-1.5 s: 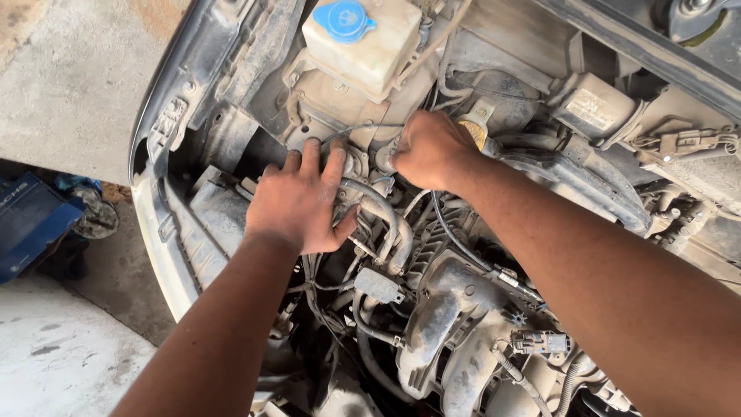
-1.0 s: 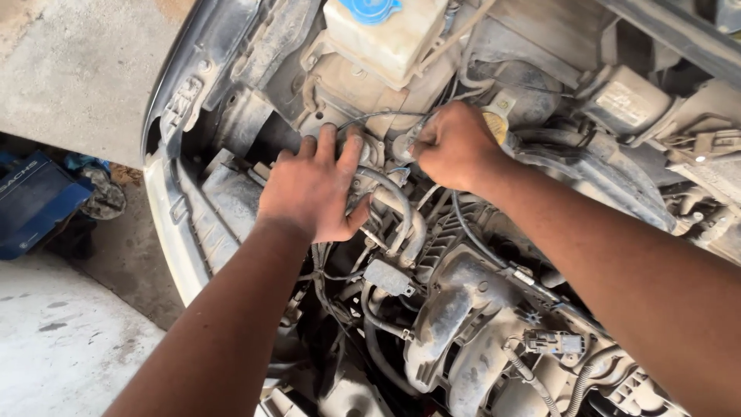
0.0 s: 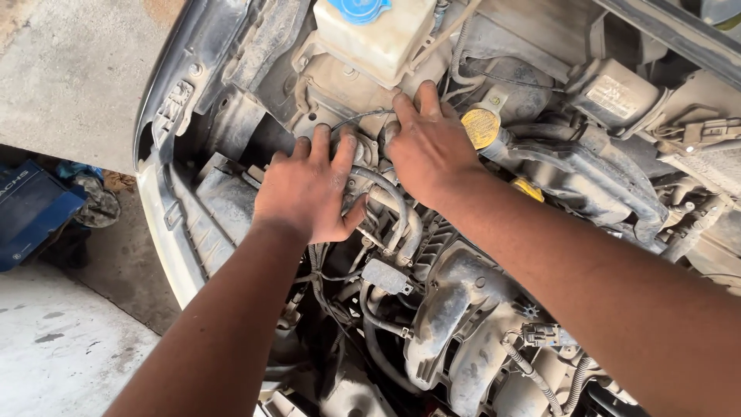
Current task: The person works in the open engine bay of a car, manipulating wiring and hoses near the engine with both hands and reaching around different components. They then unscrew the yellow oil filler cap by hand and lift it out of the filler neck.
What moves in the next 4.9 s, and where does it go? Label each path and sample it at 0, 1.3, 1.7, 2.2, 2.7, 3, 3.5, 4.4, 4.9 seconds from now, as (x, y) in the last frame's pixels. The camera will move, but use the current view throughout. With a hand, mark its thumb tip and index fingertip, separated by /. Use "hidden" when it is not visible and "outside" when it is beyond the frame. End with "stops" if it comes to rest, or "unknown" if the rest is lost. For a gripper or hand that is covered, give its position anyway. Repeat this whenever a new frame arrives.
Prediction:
amber indicator bulb in its socket: (289, 315) hidden hidden hidden (298, 294) (295, 296) (303, 283) (335, 290) (354, 303)
left hand: (360, 203)/(341, 130) (354, 246)/(311, 150) (299, 260)/(286, 165) (293, 247)/(307, 172) (294, 248)/(304, 172) (293, 248)/(307, 173) (294, 247)/(303, 174) (306, 284)/(309, 166) (297, 274)/(306, 169)
right hand: (406, 152)/(410, 150) (298, 279)/(304, 293) (297, 275)/(306, 293) (292, 283)/(294, 290) (298, 308)/(292, 299) (298, 298)/(296, 292) (323, 261)/(312, 271) (348, 270)/(316, 277) (352, 282)/(308, 289)

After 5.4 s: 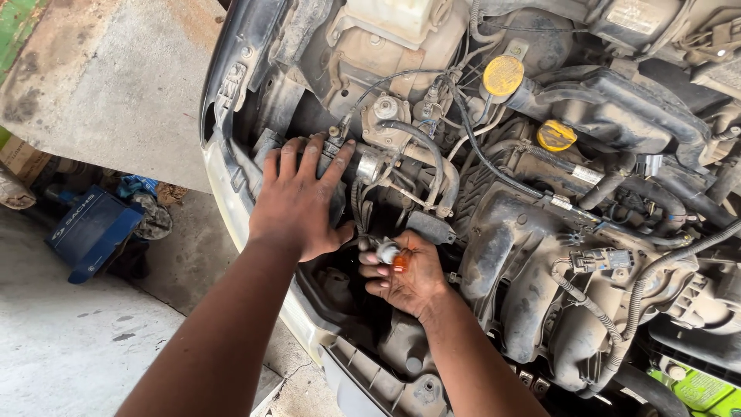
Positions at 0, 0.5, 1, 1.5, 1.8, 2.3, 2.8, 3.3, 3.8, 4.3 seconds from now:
amber indicator bulb in its socket: (393, 256) (355, 257) (348, 258) (343, 261) (346, 256) stops
left hand: (348, 234)/(348, 141) (350, 233)/(351, 138) (350, 229)/(353, 140) (349, 263)/(351, 154) (338, 253)/(349, 162) (340, 251)/(345, 165) (339, 250)/(345, 164) (338, 251)/(346, 162) (339, 250)/(347, 161) (343, 245)/(349, 161)
right hand: (392, 240)/(366, 248) (366, 253)/(356, 247) (344, 269)/(342, 262) (348, 276)/(343, 267) (344, 274)/(341, 265) (359, 278)/(347, 259) (349, 273)/(342, 269) (351, 266)/(343, 263) (349, 276)/(344, 269) (348, 276)/(352, 279)

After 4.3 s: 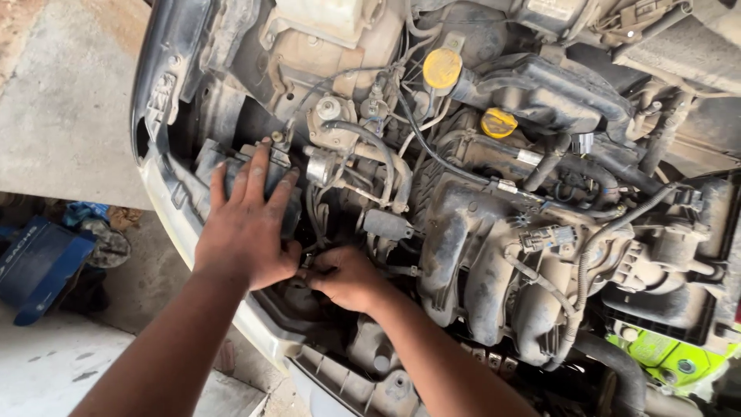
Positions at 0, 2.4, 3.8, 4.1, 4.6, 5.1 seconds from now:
amber indicator bulb in its socket: (307, 264) hidden (275, 270) stops
left hand: (293, 250)/(291, 164) (523, 322)/(487, 270) (547, 373)/(501, 298) (546, 363)/(501, 298) stops
right hand: (305, 281)/(311, 284) (621, 361)/(631, 393) (564, 366)/(585, 353) (557, 286)/(578, 257) (503, 253)/(524, 223) (499, 242)/(525, 221)

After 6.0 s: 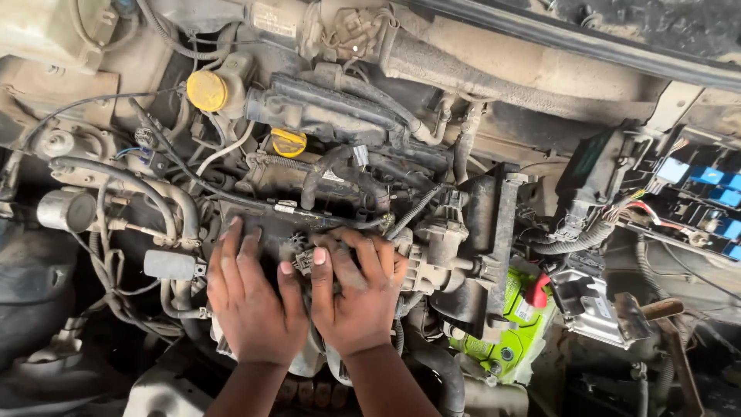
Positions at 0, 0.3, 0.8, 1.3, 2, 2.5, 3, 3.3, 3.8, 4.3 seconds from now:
silver engine control module: (591, 308) (591, 308) (591, 308) (591, 310) (614, 329) (583, 318) (577, 314) stops
left hand: (287, 267)/(252, 238) (294, 264)/(258, 237) (295, 265)/(261, 236) stops
right hand: (318, 259)/(320, 244) (316, 259)/(318, 244) (336, 280)/(339, 252) (632, 314)/(602, 310) (642, 373)/(625, 356) (600, 371)/(568, 358) (558, 349)/(541, 348) (499, 345)/(507, 308) (470, 313)/(474, 270) (468, 298)/(467, 263)

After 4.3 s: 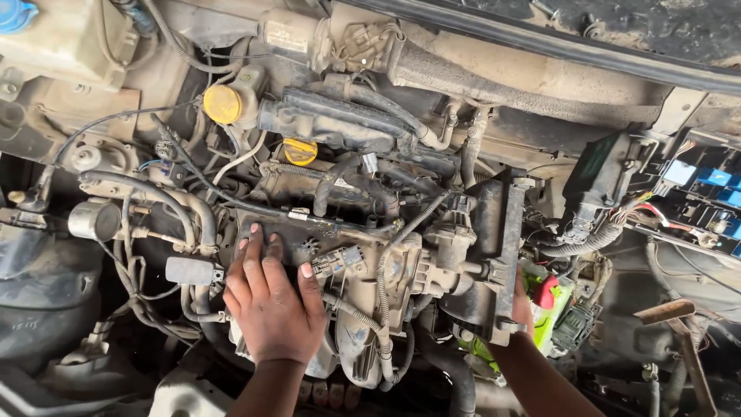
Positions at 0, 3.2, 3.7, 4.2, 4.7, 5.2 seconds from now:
black ribbed rubber intake hose: hidden hidden (555, 330) (547, 319) (547, 286) (538, 277)

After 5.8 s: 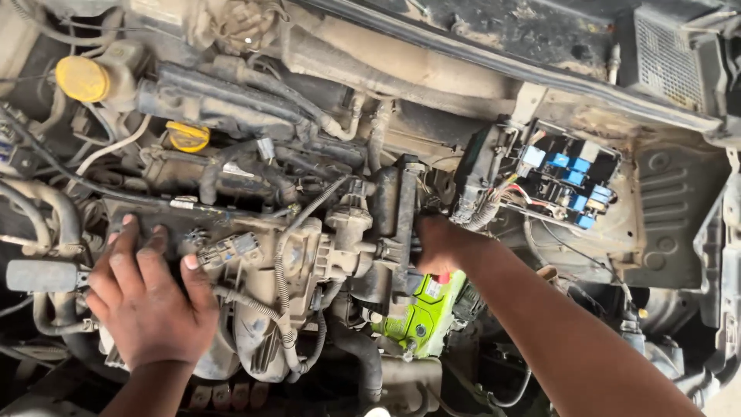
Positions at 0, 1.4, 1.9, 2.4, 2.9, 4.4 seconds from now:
right hand: (426, 266)/(428, 246) (512, 358)/(504, 361) (507, 354)/(504, 353) (503, 348)/(504, 344) (515, 354)/(516, 345) (519, 364)/(520, 356)

